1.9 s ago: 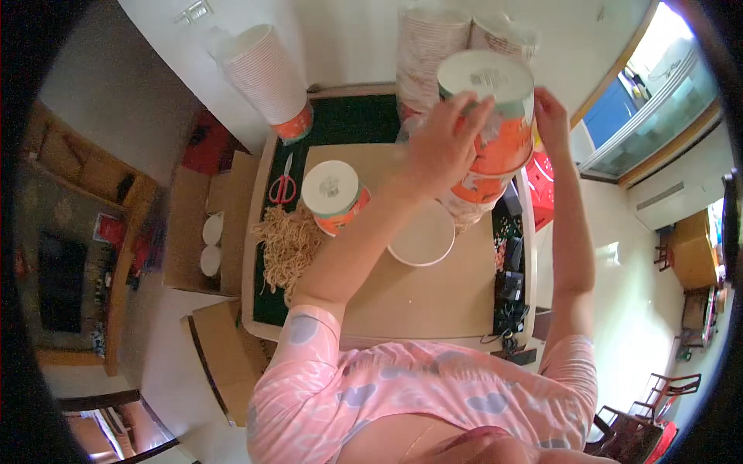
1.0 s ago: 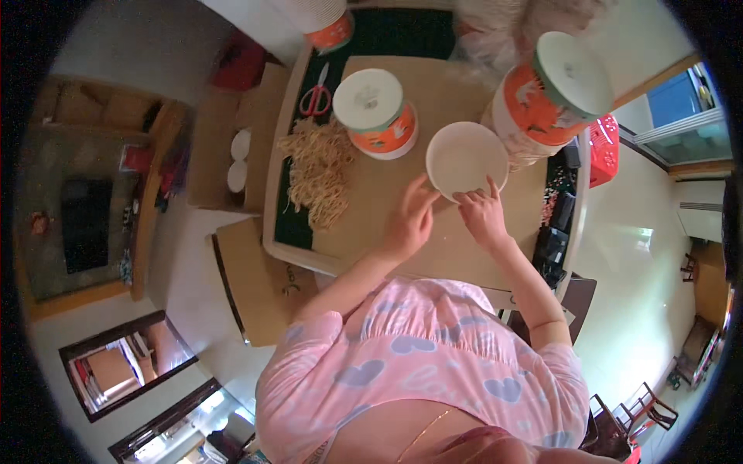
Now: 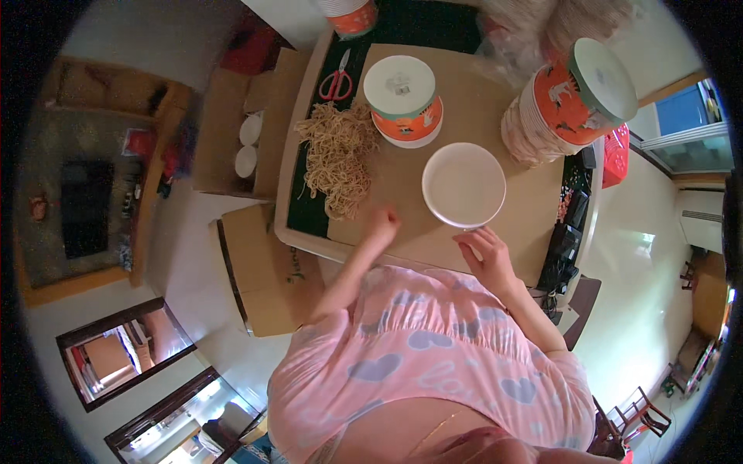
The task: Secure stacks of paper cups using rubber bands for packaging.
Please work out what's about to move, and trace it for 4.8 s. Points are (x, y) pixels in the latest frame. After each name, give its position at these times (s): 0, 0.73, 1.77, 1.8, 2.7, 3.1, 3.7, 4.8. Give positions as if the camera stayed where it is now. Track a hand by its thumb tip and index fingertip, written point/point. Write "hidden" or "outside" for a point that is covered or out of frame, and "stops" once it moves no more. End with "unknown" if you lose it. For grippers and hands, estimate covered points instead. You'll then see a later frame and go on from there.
orange paper tub with white interior: (463, 184) (463, 184) (439, 191) (440, 191) (442, 201) (442, 201) (437, 211) (437, 202)
piece of tan twine: hidden (481, 245) (508, 236) (508, 237) (504, 232) (472, 213) (453, 246) (445, 246)
left hand: (397, 220)/(393, 217) (461, 220)/(454, 220) (450, 209)/(456, 192) (450, 209)/(456, 191) (455, 203)/(458, 197) (462, 203)/(460, 202) (460, 208)/(462, 207) (472, 215)/(468, 214)
right hand: (466, 246)/(460, 239) (509, 287)/(510, 283) (465, 201)/(466, 194) (465, 201)/(467, 194) (466, 204)/(468, 198) (476, 213)/(477, 207) (470, 212)/(469, 203) (478, 212)/(474, 205)

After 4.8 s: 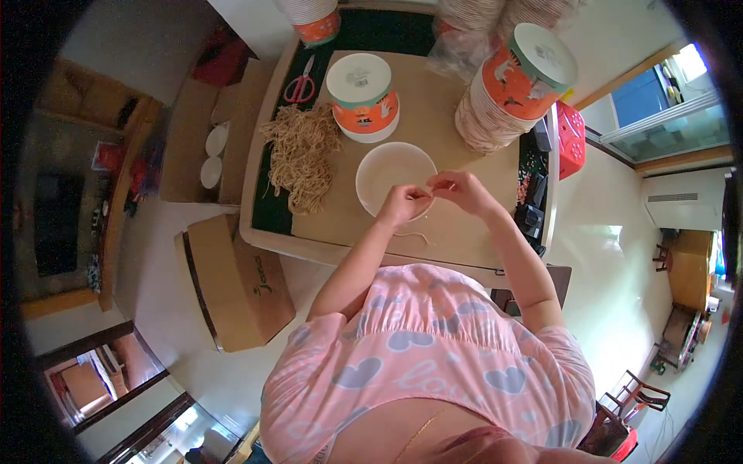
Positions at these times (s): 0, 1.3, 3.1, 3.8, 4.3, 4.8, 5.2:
left hand: (430, 201)/(426, 200) (428, 200)/(424, 200) (416, 188)/(416, 191) (410, 186)/(412, 186) (405, 184)/(406, 186) (410, 188)/(410, 189) (413, 190)/(411, 189)

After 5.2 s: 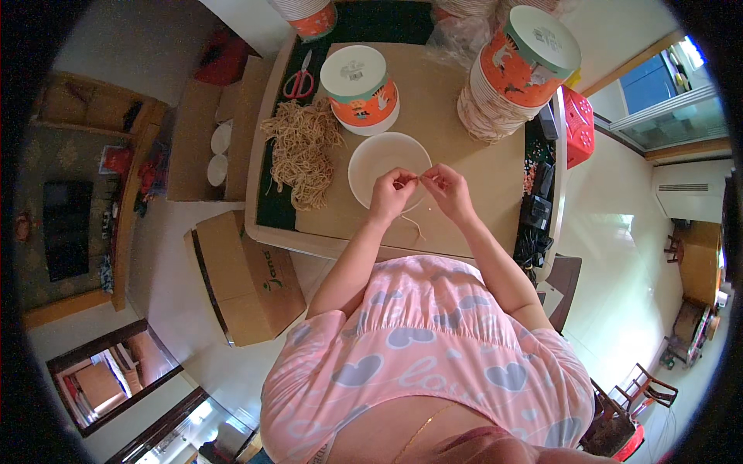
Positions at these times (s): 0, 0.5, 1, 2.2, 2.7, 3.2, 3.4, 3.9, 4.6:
piece of tan twine: (407, 216) (409, 215) (409, 214) (411, 212) (416, 184) (409, 193) (406, 199) (406, 200) (409, 187)
right hand: (425, 180)/(426, 180) (427, 178)/(426, 178) (429, 172)/(429, 175) (439, 170)/(444, 170) (431, 167)/(433, 165) (431, 176)/(434, 173) (429, 177)/(429, 172) (427, 179)/(425, 174) (420, 184)/(418, 174)

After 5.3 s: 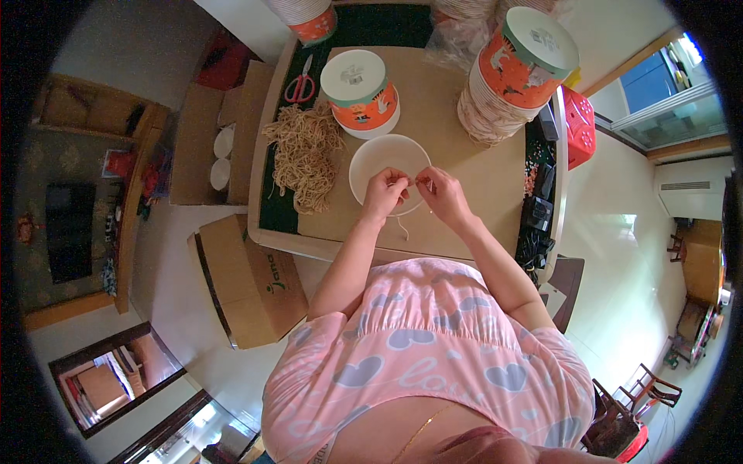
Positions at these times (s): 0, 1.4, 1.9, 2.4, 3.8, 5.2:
orange paper tub with white interior: (391, 174) (392, 177) (393, 202) (397, 205) (406, 197) (411, 166)
piece of tan twine: (407, 191) (406, 187) (409, 178) (408, 179) (381, 162) (417, 204)
left hand: (405, 179)/(407, 180) (406, 175)/(407, 179) (405, 175)/(405, 181) (402, 175)/(402, 179) (368, 169)/(376, 160) (419, 205)/(417, 198)
right hand: (422, 185)/(421, 178) (419, 185)/(420, 178) (418, 182)/(417, 180) (419, 179)/(417, 174) (434, 176)/(439, 171) (535, 194)/(537, 186)

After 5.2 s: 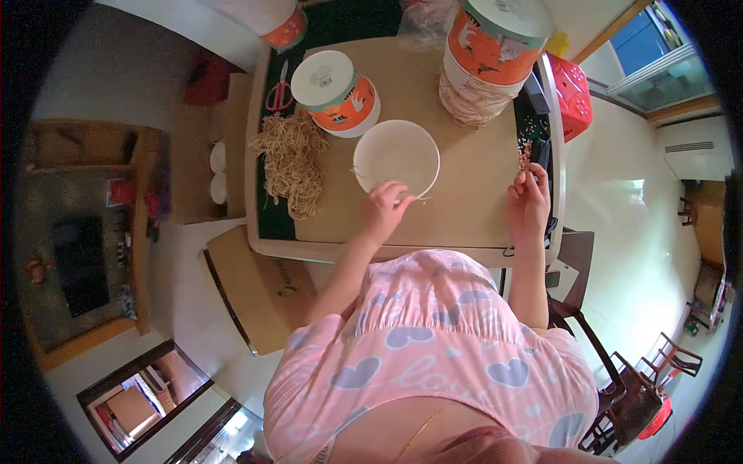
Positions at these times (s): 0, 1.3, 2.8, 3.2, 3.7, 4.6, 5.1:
piece of tan twine: (406, 197) (398, 164) (419, 174) (422, 179) (422, 204) (430, 208) (433, 206)
left hand: (408, 198)/(405, 191) (426, 183)/(420, 172) (408, 185)/(408, 176) (412, 187)/(413, 177) (419, 178)/(415, 182) (426, 172)/(425, 182) (433, 175)/(434, 179)
right hand: (527, 174)/(529, 165) (475, 171)/(473, 162) (424, 182)/(422, 176) (428, 188)/(429, 181) (440, 188)/(442, 182) (445, 186)/(446, 183) (444, 181)/(443, 179)

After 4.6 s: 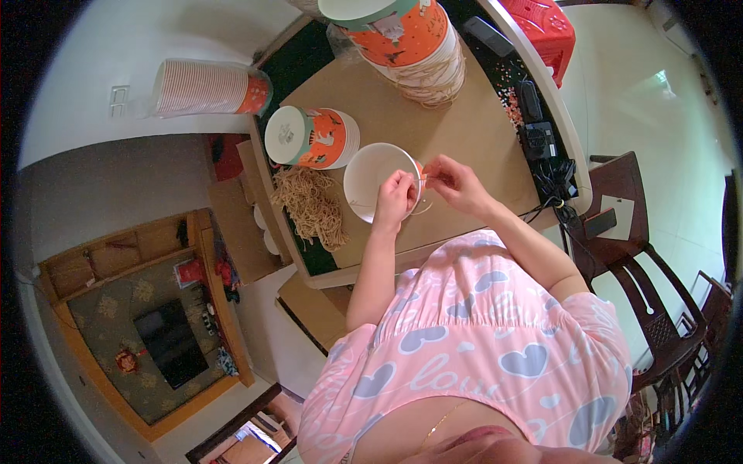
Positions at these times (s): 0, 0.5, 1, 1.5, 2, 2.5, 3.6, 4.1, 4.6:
piece of tan twine: (425, 206) (428, 203) (427, 200) (419, 169) (393, 170) (396, 172) (418, 193) (419, 173) (424, 178)
left hand: (410, 173)/(412, 184) (416, 174)/(418, 178) (414, 164)/(419, 174) (418, 170)/(405, 164) (391, 183)/(391, 174) (395, 180)/(395, 169) (414, 201)/(412, 197) (424, 181)/(408, 164) (422, 176)/(422, 175)
right hand: (429, 181)/(429, 177) (427, 176)/(427, 174) (426, 170)/(425, 167) (422, 159)/(426, 158) (400, 172)/(403, 168) (402, 174)/(406, 169) (412, 171)/(415, 168) (423, 175)/(422, 170) (418, 150)/(416, 145)

